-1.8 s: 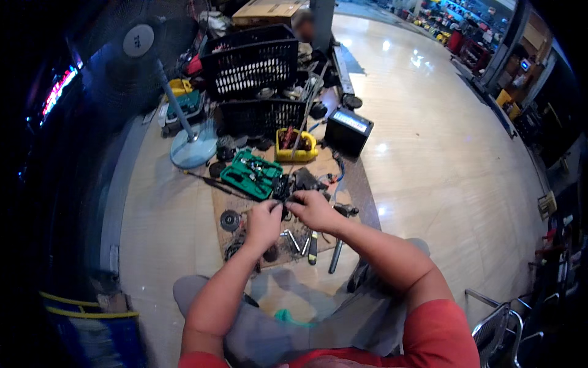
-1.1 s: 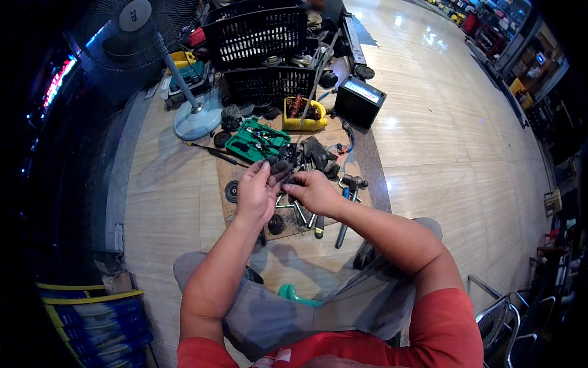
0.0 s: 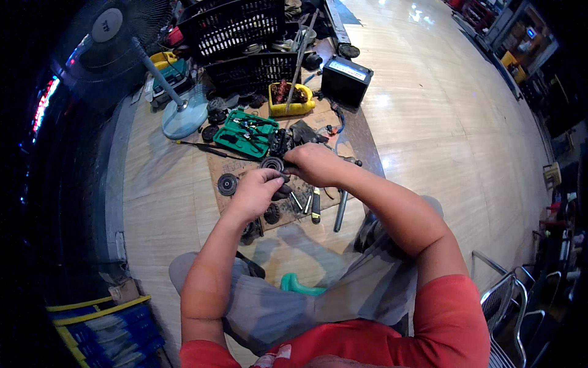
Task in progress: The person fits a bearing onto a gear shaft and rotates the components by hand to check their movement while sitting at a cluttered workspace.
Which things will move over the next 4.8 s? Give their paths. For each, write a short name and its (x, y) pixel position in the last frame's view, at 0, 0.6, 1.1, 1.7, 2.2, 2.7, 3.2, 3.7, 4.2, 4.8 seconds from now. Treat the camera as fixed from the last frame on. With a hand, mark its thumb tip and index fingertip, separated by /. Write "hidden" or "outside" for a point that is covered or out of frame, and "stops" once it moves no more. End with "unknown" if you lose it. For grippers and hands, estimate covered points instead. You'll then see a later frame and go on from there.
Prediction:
small dark metal bearing part: (284, 176) (258, 157) (253, 155) (268, 161) (246, 156) (232, 151) (277, 179) (273, 166) (255, 157) (246, 153)
left hand: (280, 179)/(285, 180) (255, 155)/(263, 150) (248, 154)/(254, 149) (260, 159)/(266, 153) (239, 156)/(248, 150) (227, 153)/(235, 145) (273, 180)/(281, 180) (268, 170)/(270, 170) (249, 156)/(256, 150) (242, 154)/(248, 149)
right hand: (289, 171)/(295, 166) (275, 178)/(275, 173) (271, 179)/(271, 166) (270, 179)/(271, 166) (263, 180)/(265, 166) (260, 181)/(258, 181) (282, 181)/(288, 172) (279, 170)/(285, 170) (270, 182)/(270, 176) (267, 184)/(267, 167)

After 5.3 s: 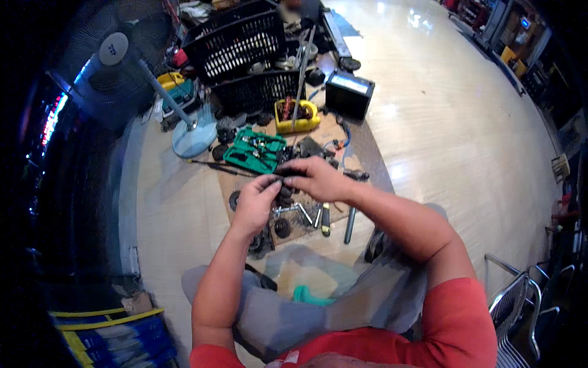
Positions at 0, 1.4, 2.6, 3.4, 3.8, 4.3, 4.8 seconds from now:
small dark metal bearing part: (281, 179) (247, 167) (261, 172) (251, 174) (266, 175) (275, 179) (276, 183)
left hand: (277, 184)/(284, 181) (242, 169)/(250, 161) (259, 173)/(267, 166) (248, 173)/(254, 170) (262, 173)/(266, 170) (271, 183)/(277, 181) (273, 186)/(279, 186)
right hand: (287, 183)/(279, 173) (278, 194)/(280, 192) (279, 197)/(278, 191) (275, 200)/(271, 191) (281, 201)/(271, 181) (281, 184)/(278, 178) (281, 188)/(283, 182)

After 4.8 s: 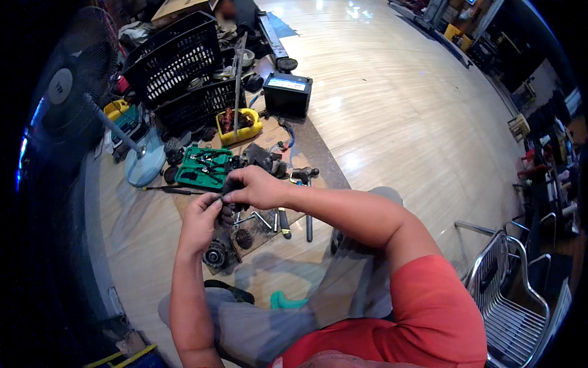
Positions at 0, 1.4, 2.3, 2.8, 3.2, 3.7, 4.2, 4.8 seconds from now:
small dark metal bearing part: (221, 197) (231, 203) (174, 187) (150, 186) (149, 183) (189, 182) (192, 181) (226, 197)
left hand: (219, 200)/(226, 199) (230, 209)/(233, 209) (171, 190)/(176, 184) (149, 189)/(155, 183) (146, 189)/(152, 184) (186, 186)/(192, 179) (188, 185)/(194, 180) (217, 199)/(226, 196)
right hand: (227, 201)/(228, 195) (232, 199)/(239, 192) (220, 206)/(222, 197) (245, 196)/(243, 192) (254, 199)/(254, 195) (232, 214)/(223, 197) (225, 209)/(226, 208) (238, 199)/(236, 192)

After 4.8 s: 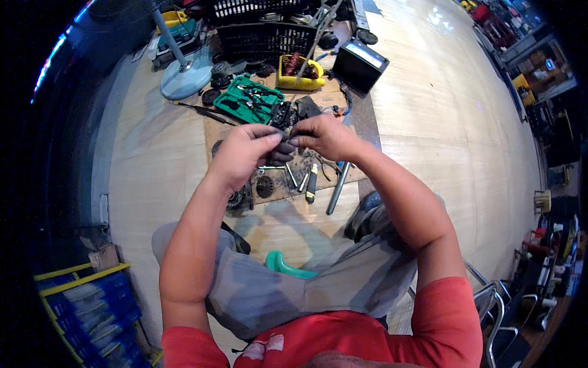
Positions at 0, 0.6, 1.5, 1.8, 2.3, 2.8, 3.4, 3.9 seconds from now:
small dark metal bearing part: (285, 137) (280, 131) (248, 106) (232, 99) (258, 109) (281, 125) (283, 133) (267, 116)
left hand: (277, 135)/(287, 136) (274, 131)/(277, 130) (245, 109)/(253, 103) (227, 103)/(238, 96) (253, 111)/(263, 106) (274, 126)/(286, 122) (277, 135)/(279, 133) (263, 117)/(269, 111)
right hand: (295, 144)/(294, 137) (286, 141)/(290, 142) (283, 160)/(285, 154) (297, 161)/(296, 155) (284, 154)/(281, 146) (291, 157)/(289, 150) (292, 132)/(297, 130) (278, 152)/(275, 152)

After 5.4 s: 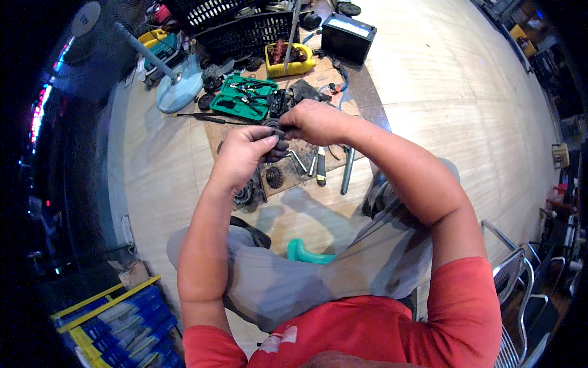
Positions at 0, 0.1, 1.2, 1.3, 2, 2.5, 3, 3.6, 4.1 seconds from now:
small dark metal bearing part: (278, 134) (281, 139) (242, 111) (240, 110) (255, 117) (277, 129) (255, 115) (247, 111) (261, 118)
left hand: (275, 136)/(282, 135) (278, 143)/(281, 139) (238, 114)/(246, 108) (237, 113)/(244, 108) (250, 118)/(260, 113) (272, 137)/(272, 134) (249, 116)/(253, 108) (242, 114)/(247, 106) (258, 119)/(264, 113)
right hand: (289, 135)/(290, 130) (290, 129)/(292, 125) (264, 149)/(259, 143) (266, 149)/(259, 142) (277, 150)/(272, 142) (282, 125)/(289, 120) (264, 145)/(261, 140) (267, 150)/(263, 137) (266, 143)/(265, 133)

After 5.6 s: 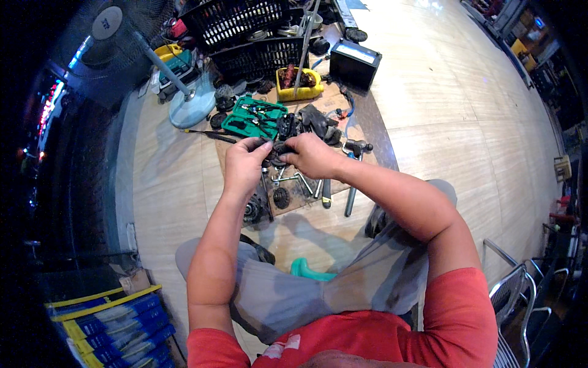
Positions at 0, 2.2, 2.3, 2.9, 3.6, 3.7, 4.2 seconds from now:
small dark metal bearing part: (274, 144) (265, 137) (264, 137) (258, 136) (256, 135) (256, 135) (267, 133)
left hand: (269, 143)/(270, 143) (256, 133)/(263, 133) (256, 132)/(264, 132) (251, 130)/(259, 132) (251, 131)/(260, 131) (251, 131)/(261, 132) (264, 132)/(268, 132)
right hand: (281, 161)/(288, 156) (275, 156)/(278, 153) (275, 156)/(279, 153) (275, 157)/(281, 156) (273, 160)/(276, 158) (273, 161)/(274, 158) (287, 150)/(294, 148)

